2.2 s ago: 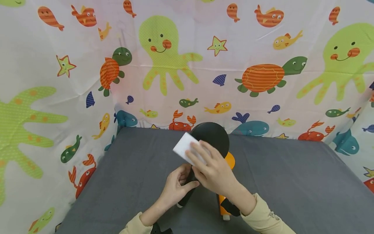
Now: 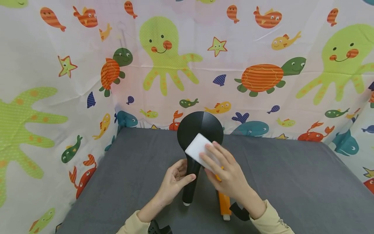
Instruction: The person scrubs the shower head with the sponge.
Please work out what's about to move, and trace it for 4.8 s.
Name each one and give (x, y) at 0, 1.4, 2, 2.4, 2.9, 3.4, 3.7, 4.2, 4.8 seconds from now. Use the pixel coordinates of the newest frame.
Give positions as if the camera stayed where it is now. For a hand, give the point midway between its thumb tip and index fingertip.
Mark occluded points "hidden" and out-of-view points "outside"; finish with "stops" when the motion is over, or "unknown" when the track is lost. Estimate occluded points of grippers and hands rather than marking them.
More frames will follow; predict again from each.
black shower head: (196, 148) (201, 152) (198, 154) (199, 155) (202, 156) (199, 154) (200, 152) (200, 154) (198, 156)
white sponge: (202, 151) (195, 148) (199, 155) (207, 152) (231, 130) (231, 137) (237, 137) (230, 131) (224, 135)
left hand: (197, 167) (200, 170) (198, 169) (198, 171) (199, 171) (196, 167) (193, 165) (187, 162) (182, 158)
right hand: (207, 159) (201, 158) (206, 164) (211, 162) (231, 141) (232, 141) (237, 140) (235, 134) (227, 141)

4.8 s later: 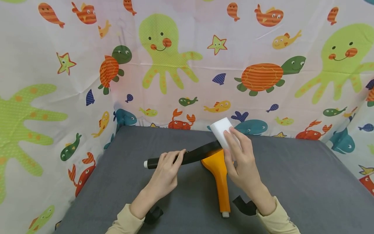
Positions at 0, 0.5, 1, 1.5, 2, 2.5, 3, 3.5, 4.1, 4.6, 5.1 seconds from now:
white sponge: (224, 134) (230, 135) (227, 137) (218, 138) (211, 140) (224, 136) (231, 138) (200, 146) (200, 143) (217, 135) (222, 134)
left hand: (182, 157) (183, 157) (182, 158) (183, 158) (183, 158) (188, 161) (190, 163) (196, 166) (199, 168) stops
right hand: (227, 140) (230, 138) (223, 142) (212, 147) (209, 149) (220, 143) (230, 144) (201, 154) (203, 148) (214, 139) (217, 140)

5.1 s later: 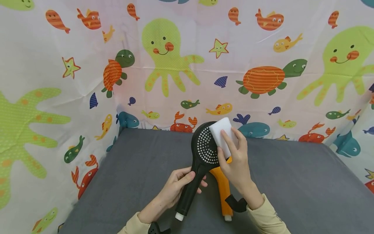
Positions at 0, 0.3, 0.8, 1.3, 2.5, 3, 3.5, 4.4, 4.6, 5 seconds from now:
black shower head: (203, 162) (201, 160) (199, 158) (197, 157) (202, 159) (197, 153) (196, 153) (194, 151) (190, 150) (190, 150)
white sponge: (224, 136) (205, 152) (209, 154) (212, 156) (198, 153) (201, 152) (189, 175) (187, 170) (180, 199) (193, 165)
left hand: (201, 171) (200, 170) (200, 169) (198, 167) (200, 170) (196, 163) (191, 165) (190, 162) (190, 160) (191, 164)
right hand: (218, 143) (208, 156) (212, 158) (215, 158) (200, 160) (201, 162) (194, 181) (190, 182) (186, 204) (195, 177)

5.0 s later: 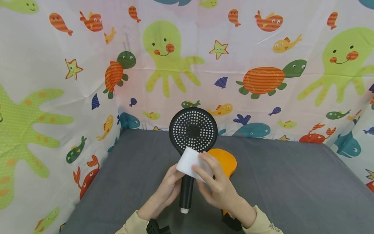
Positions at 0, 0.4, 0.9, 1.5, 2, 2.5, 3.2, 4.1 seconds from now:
white sponge: (193, 164) (187, 204) (202, 163) (205, 161) (183, 207) (195, 165) (201, 151) (198, 163)
right hand: (196, 176) (194, 205) (204, 173) (207, 170) (190, 211) (198, 175) (201, 163) (200, 172)

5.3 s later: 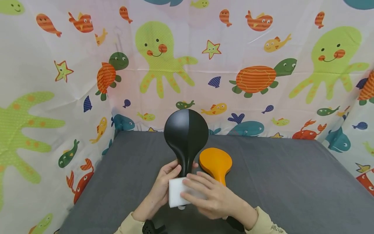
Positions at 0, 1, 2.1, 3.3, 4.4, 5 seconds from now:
black shower head: (186, 151) (186, 152) (181, 148) (186, 152) (179, 163) (178, 175)
white sponge: (185, 192) (191, 160) (189, 180) (199, 173) (237, 177) (248, 196)
left hand: (186, 164) (187, 165) (184, 162) (189, 165) (183, 170) (180, 180)
right hand: (190, 196) (194, 170) (192, 187) (199, 174) (235, 176) (244, 194)

